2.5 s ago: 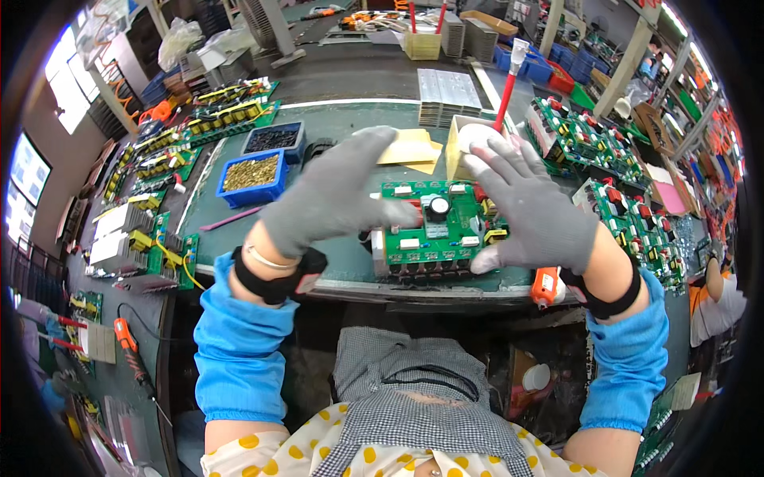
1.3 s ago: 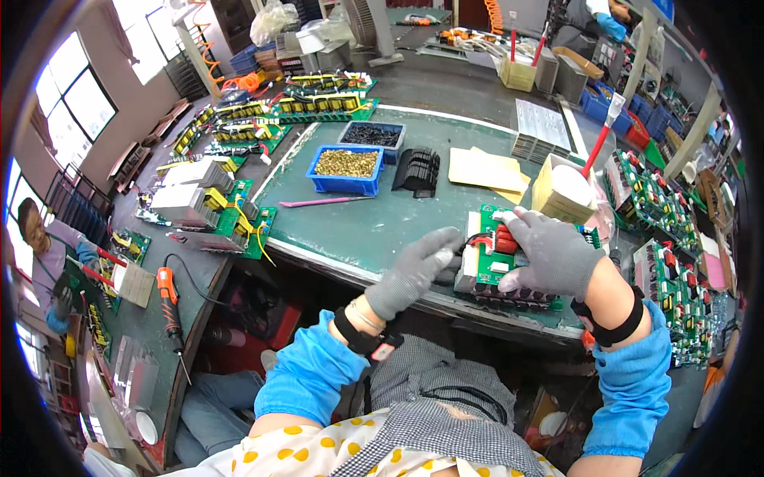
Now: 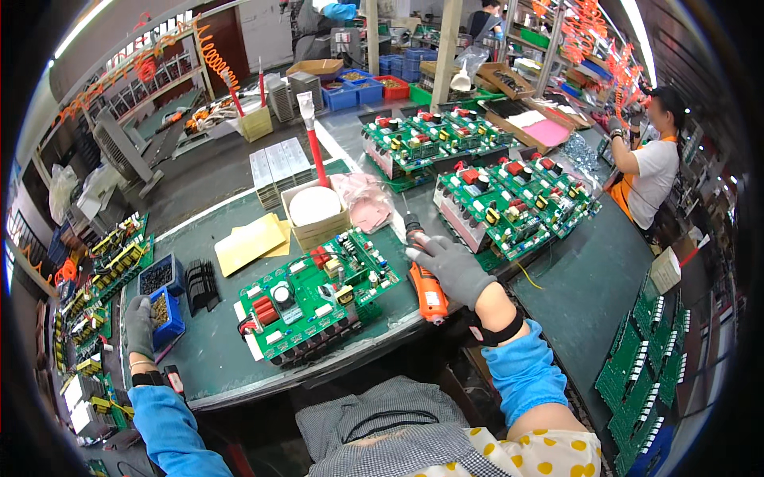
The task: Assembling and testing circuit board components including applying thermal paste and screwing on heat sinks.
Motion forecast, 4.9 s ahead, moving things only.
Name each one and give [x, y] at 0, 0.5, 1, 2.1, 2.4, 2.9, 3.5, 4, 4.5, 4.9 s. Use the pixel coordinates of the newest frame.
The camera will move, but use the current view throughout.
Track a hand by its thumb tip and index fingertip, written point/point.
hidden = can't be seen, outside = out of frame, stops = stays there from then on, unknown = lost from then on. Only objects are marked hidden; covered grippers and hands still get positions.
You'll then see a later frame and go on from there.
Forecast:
orange and black electric screwdriver: [424, 277] [437, 273] [464, 297] [297, 340] [320, 305] [342, 288] [389, 281] [433, 274] [423, 297] [410, 289]
black plastic insulating strip: hidden hidden hidden hidden hidden hidden hidden [179, 299] [212, 360] [212, 346]
small brass screw: hidden hidden hidden [256, 373] [259, 370] [256, 368] [275, 352] [294, 337] [287, 358] [278, 347]
left hand: [146, 298]/[151, 298] [147, 293]/[151, 289] [140, 294]/[144, 292] [247, 375]/[262, 367] [258, 376]/[256, 365] [258, 375]/[249, 363] [201, 313]/[187, 301] [179, 322]/[180, 327] [216, 366]/[195, 361] [210, 333]/[217, 345]
right hand: [432, 269]/[411, 251] [432, 259]/[419, 254] [461, 281]/[452, 260] [328, 334]/[300, 270] [337, 271]/[321, 258] [365, 248]/[344, 231] [438, 251]/[401, 199] [478, 253]/[445, 196] [474, 273]/[433, 202] [470, 260]/[427, 183]

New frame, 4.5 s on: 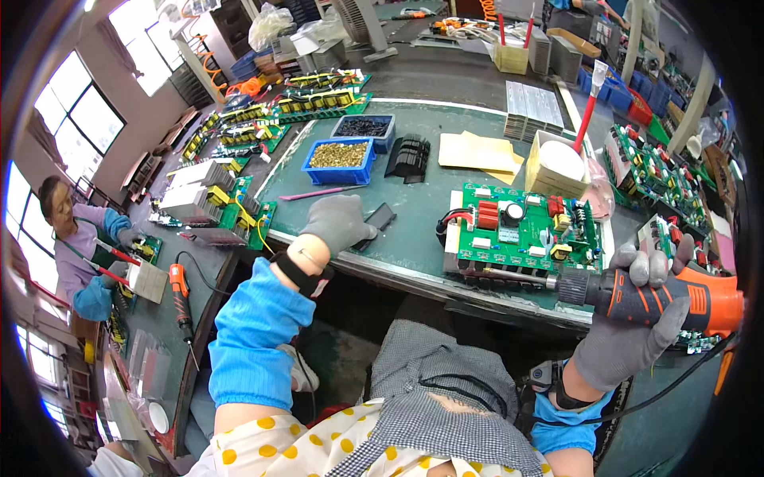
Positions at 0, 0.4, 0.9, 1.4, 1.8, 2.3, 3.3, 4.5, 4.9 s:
orange and black electric screwdriver: [645, 298] [650, 284] [635, 273] [595, 143] [571, 124] [488, 61] [547, 108] [573, 132] [586, 136]
black plastic insulating strip: [374, 225] [395, 213] [446, 216] [445, 218] [446, 218] [447, 218] [438, 214] stops
small brass screw: [487, 270] [483, 255] [469, 225] [452, 190] [446, 191] [443, 190] hidden hidden hidden
left hand: [373, 233]/[354, 216] [405, 201]/[397, 216] [451, 199]/[451, 216] [448, 203]/[445, 223] [449, 204]/[445, 222] [450, 204]/[449, 220] [389, 169]/[432, 190] [418, 215]/[418, 203] [434, 229]/[414, 177]
right hand: [684, 306]/[677, 232] [694, 293]/[684, 215] [677, 275]/[672, 197] [562, 126]/[577, 98] [525, 117]/[550, 83] [440, 81]/[463, 75] [539, 91]/[510, 76] [563, 108]/[567, 69] [585, 108]/[584, 77]

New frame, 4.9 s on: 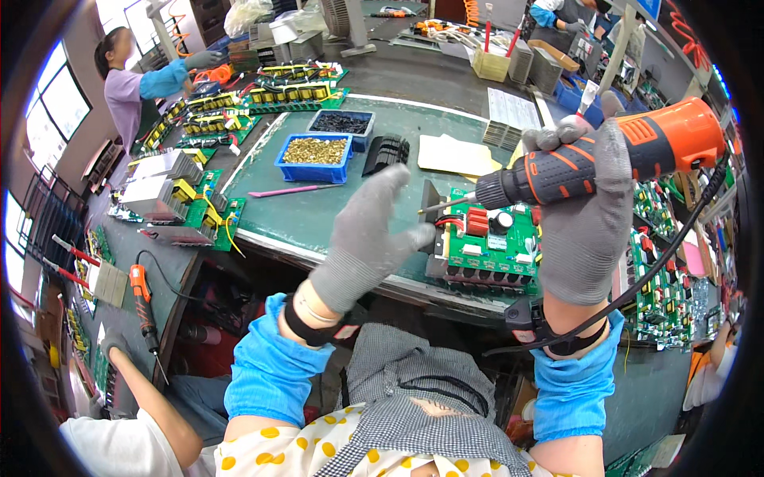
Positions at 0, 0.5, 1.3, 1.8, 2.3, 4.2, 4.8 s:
orange and black electric screwdriver: [594, 159] [593, 173] [482, 112] [643, 142] [629, 391] [617, 400] [615, 403]
small brass screw: [421, 211] [442, 239] hidden hidden hidden hidden hidden
left hand: [420, 234]/[402, 180] [437, 272]/[426, 172] [438, 268]/[448, 213] [439, 272]/[431, 178] [396, 260]/[383, 189] [481, 272]/[509, 225] [486, 295]/[517, 228]
right hand: [604, 136]/[595, 102] [582, 162]/[566, 132] [422, 147]/[434, 86] [689, 131]/[611, 63] [615, 400]/[633, 366] [633, 382]/[638, 394] [634, 387]/[645, 393]

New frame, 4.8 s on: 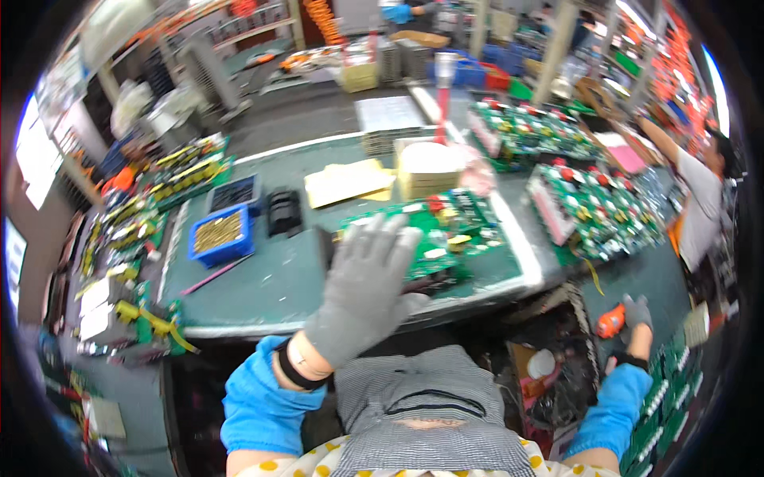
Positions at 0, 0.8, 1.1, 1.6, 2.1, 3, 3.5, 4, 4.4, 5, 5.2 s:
orange and black electric screwdriver: [616, 318] [652, 324] [640, 339] [617, 312] stops
left hand: [416, 300]/[412, 229] [363, 298]/[352, 289] [333, 298]/[329, 291] [320, 299]/[315, 296] [294, 292]/[280, 282] [311, 299]/[299, 284] [308, 301]/[297, 275] [312, 300]/[299, 279] [314, 300]/[301, 275] [307, 301]/[296, 274] [337, 276]/[322, 271]
right hand: [626, 297]/[641, 296] [655, 351]/[644, 339] [659, 305]/[650, 309] [630, 332]/[633, 329] [556, 374]/[553, 372] [546, 299]/[542, 294] [543, 296]/[538, 291] [544, 295]/[538, 290] [546, 291]/[540, 287] [567, 307]/[562, 302] [580, 344]/[576, 339]

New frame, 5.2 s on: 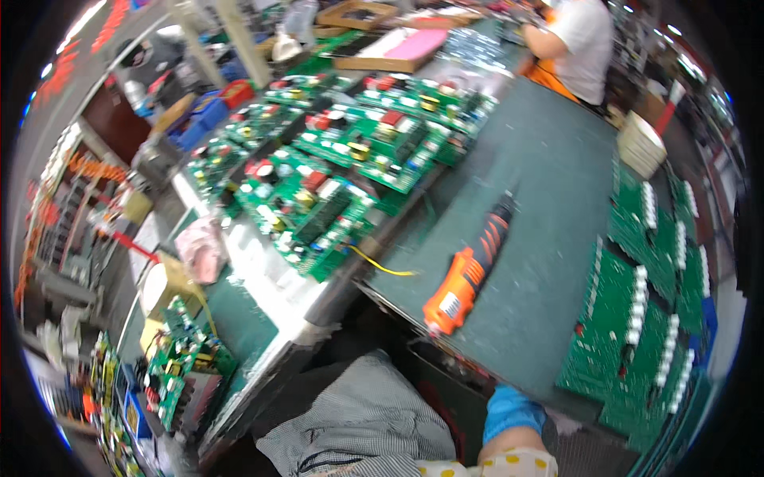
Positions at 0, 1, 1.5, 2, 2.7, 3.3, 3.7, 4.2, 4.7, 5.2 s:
orange and black electric screwdriver: [472, 265] [472, 265] [472, 265] [472, 265] [472, 265] [488, 252] [521, 284] [285, 359] [270, 424] [275, 433]
handful of silver metal clips: hidden [424, 390] outside [164, 428] [155, 425] stops
silver metal clip with screw: hidden hidden hidden hidden hidden hidden hidden [140, 432] [142, 391] [146, 410]
left hand: [179, 420]/[182, 414] [192, 437]/[175, 418] [178, 459]/[175, 451] [179, 438]/[167, 430] [167, 429]/[164, 426] [163, 439]/[164, 437] [150, 442]/[150, 436] [141, 438]/[134, 427] [129, 392]/[130, 377] [133, 410]/[133, 394]
right hand: [495, 277]/[485, 275] [431, 367]/[420, 366] [167, 475]/[175, 476] [151, 406]/[153, 406] [226, 385]/[215, 365] [476, 228]/[500, 234] [556, 252]/[511, 230] [303, 386]/[239, 306] [286, 462]/[241, 413] [289, 470]/[246, 423]

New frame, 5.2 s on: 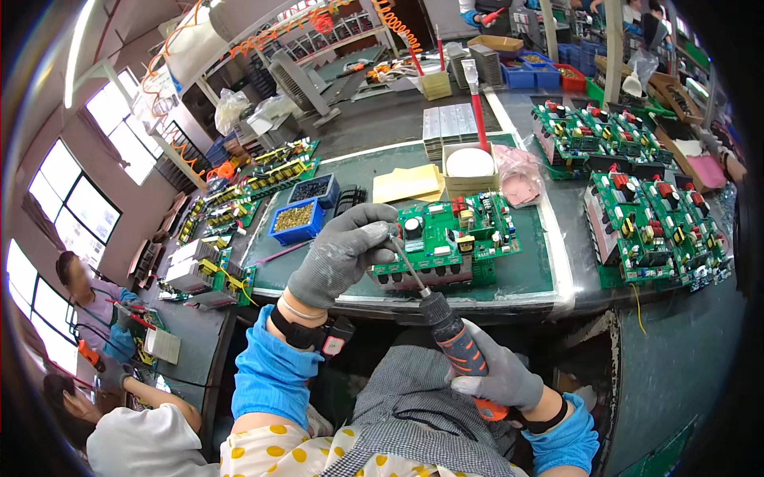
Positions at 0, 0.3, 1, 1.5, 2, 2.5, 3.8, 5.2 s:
orange and black electric screwdriver: [460, 348] [462, 353] [517, 365] [517, 367] [490, 385] [469, 379] [467, 389] [494, 403]
silver metal clip with screw: [392, 235] [394, 241] [515, 234] [521, 232] [468, 269] [447, 262] [453, 259] hidden
left hand: [380, 223]/[390, 212] [392, 230]/[399, 222] [343, 278]/[345, 269] [397, 282]/[400, 278] [432, 269]/[444, 215] [437, 267]/[450, 225] [434, 253]/[450, 225] [396, 235]/[401, 199]
right hand: [455, 386]/[458, 323] [452, 389]/[456, 327] [509, 390]/[509, 343] [510, 390]/[511, 342] [489, 412]/[481, 370] [472, 403]/[465, 362] [474, 390]/[459, 373] [490, 419]/[487, 383]

